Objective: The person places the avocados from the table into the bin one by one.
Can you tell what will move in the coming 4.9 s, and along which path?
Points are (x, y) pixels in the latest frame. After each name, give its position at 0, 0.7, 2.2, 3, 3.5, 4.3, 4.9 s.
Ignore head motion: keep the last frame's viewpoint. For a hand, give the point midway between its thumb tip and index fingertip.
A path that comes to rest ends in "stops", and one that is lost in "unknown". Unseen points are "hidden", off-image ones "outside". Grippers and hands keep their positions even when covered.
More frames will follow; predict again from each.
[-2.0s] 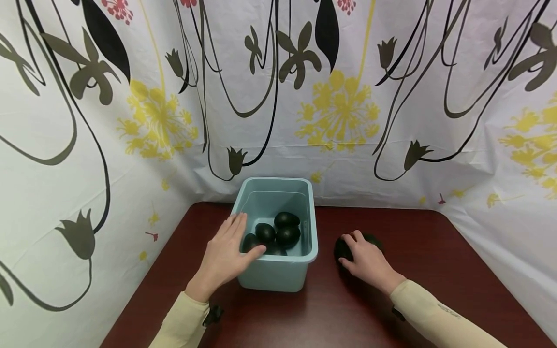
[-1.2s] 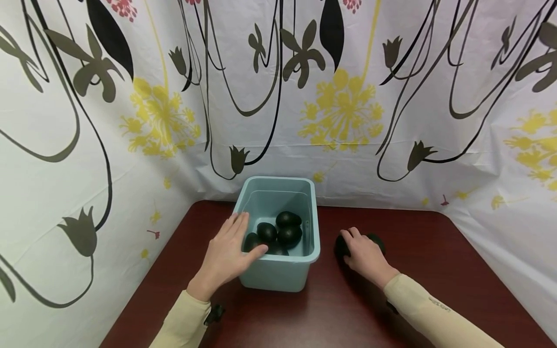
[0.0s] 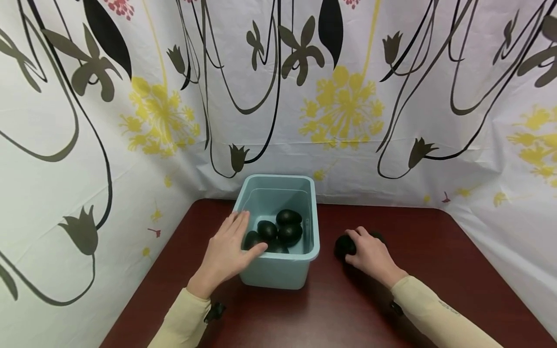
dark green avocado: (348, 246) (353, 250) (355, 231) (339, 210) (326, 200) (301, 188) (285, 189)
right hand: (351, 244) (355, 248) (356, 228) (342, 208) (331, 199) (306, 185) (288, 187)

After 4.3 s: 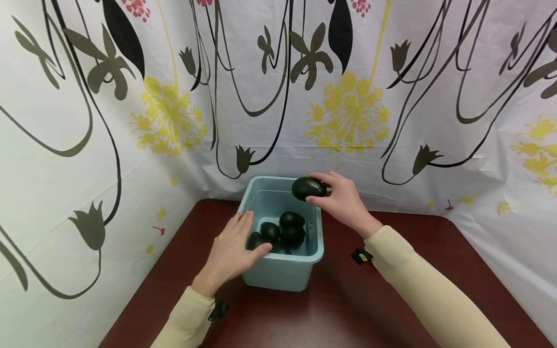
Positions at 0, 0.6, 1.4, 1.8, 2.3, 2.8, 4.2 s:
dark green avocado: (309, 189) (293, 191) (283, 217) stops
right hand: (312, 187) (295, 189) (290, 189) (294, 190) (305, 192) (322, 201) (373, 243)

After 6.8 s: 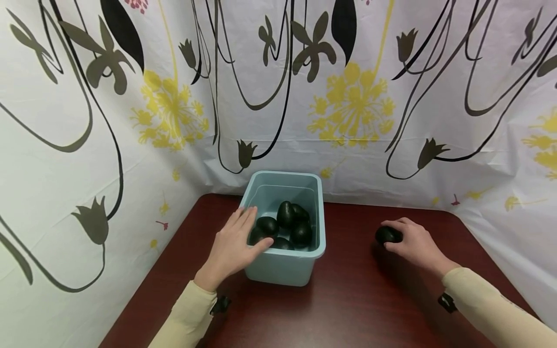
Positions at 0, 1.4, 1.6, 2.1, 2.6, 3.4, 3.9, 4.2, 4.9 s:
dark green avocado: (389, 236) (357, 202) (350, 192) (325, 166) (297, 159) (274, 209) stops
right hand: (388, 234) (361, 201) (354, 192) (330, 165) (300, 156) (286, 173) (292, 175) (300, 175) (329, 195)

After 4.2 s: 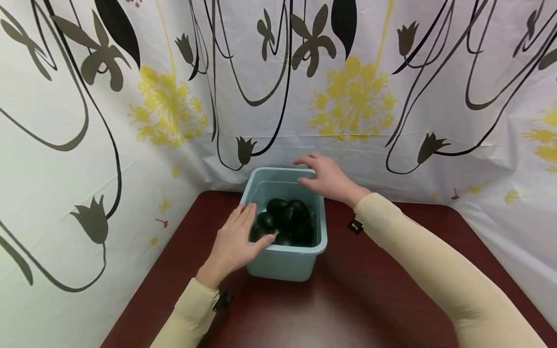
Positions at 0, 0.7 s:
right hand: (300, 172) (330, 192)

